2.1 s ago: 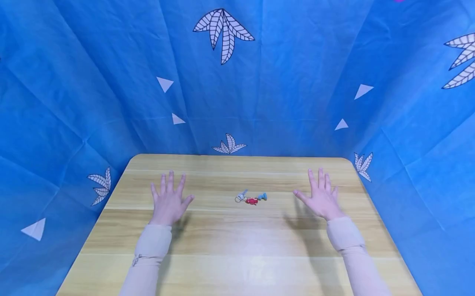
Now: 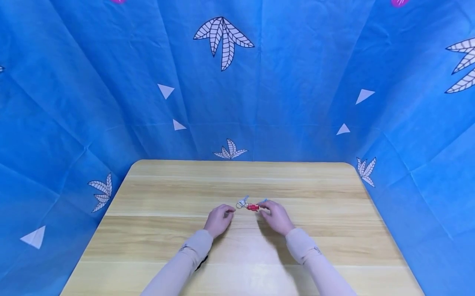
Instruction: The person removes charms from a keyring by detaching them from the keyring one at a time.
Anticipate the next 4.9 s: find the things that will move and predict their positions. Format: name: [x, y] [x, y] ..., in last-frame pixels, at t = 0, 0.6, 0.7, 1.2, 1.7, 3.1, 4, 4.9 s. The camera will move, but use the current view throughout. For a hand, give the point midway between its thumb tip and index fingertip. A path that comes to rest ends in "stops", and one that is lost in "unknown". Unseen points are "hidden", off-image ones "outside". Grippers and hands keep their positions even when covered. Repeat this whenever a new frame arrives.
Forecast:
keyring with key and blue charm: [248, 204] [243, 202] [243, 202] [244, 203] [245, 202] [248, 210] [250, 218] [248, 219]
red candy-shaped charm: [253, 208] [249, 206] [249, 206] [250, 205] [249, 206] [254, 210] [250, 220] [253, 222]
left hand: [231, 213] [236, 207] [237, 207] [237, 209] [238, 209] [242, 206] [244, 209] [246, 207]
right hand: [256, 209] [244, 203] [243, 204] [243, 206] [246, 208] [247, 211] [249, 212] [245, 215]

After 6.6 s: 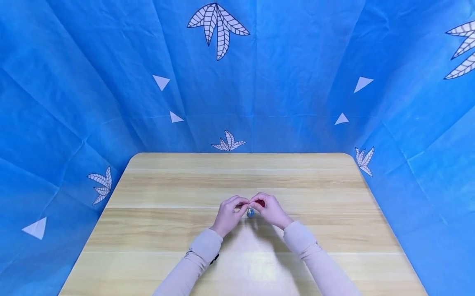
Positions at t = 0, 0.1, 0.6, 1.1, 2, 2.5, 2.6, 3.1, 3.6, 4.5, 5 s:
red candy-shaped charm: [261, 203] [261, 203] [264, 203] [263, 203] [263, 202] [263, 203] [262, 203] [262, 204] [260, 206] [261, 215] [258, 213]

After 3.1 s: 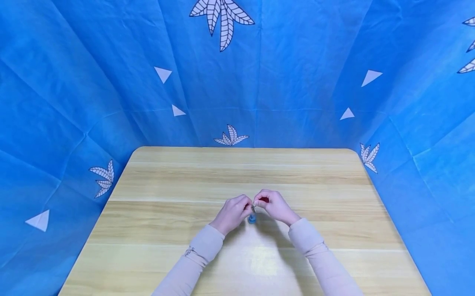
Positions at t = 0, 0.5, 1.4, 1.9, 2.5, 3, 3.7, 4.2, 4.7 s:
red candy-shaped charm: [265, 200] [263, 203] [263, 211] [261, 209] [260, 202] [260, 203] [258, 202] [263, 201] [259, 203]

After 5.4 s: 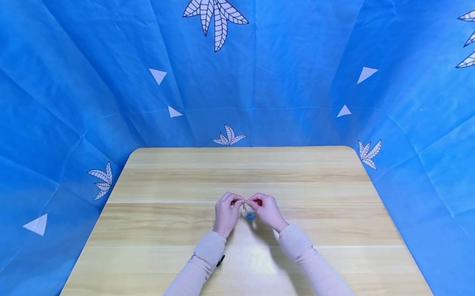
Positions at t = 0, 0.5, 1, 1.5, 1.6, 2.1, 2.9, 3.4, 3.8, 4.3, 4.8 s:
keyring with key and blue charm: [248, 210] [244, 208] [248, 208] [247, 210] [247, 210] [246, 210] [249, 200] [249, 199] [246, 200] [244, 197] [241, 202]
red candy-shaped charm: [258, 202] [259, 202] [266, 202] [265, 203] [264, 203] [264, 204] [263, 194] [263, 194] [264, 193] [267, 195] [268, 203]
left hand: [241, 200] [240, 199] [246, 202] [246, 202] [245, 201] [243, 200] [245, 190] [244, 190] [245, 189] [242, 188] [239, 192]
right hand: [244, 203] [244, 203] [250, 203] [250, 203] [249, 203] [249, 204] [249, 193] [249, 192] [250, 192] [255, 191] [258, 193]

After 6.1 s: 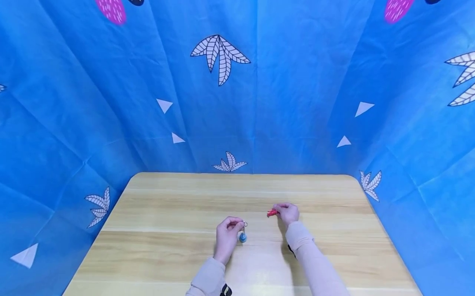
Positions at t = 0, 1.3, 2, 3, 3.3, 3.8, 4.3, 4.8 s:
keyring with key and blue charm: [243, 232] [246, 232] [241, 231] [244, 234] [248, 237] [251, 238] [251, 240] [253, 242]
left hand: [240, 223] [241, 223] [237, 220] [243, 224] [246, 227] stops
right hand: [272, 206] [271, 211] [271, 207] [243, 232] [244, 232] [248, 228] stops

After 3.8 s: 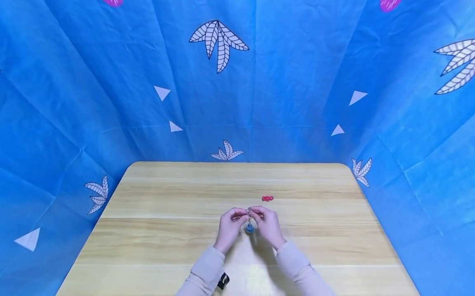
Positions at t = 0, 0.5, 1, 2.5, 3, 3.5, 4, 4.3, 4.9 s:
keyring with key and blue charm: [249, 222] [249, 224] [250, 226] [255, 229] stops
left hand: [245, 215] [243, 213] [243, 215] [247, 218] [249, 221] stops

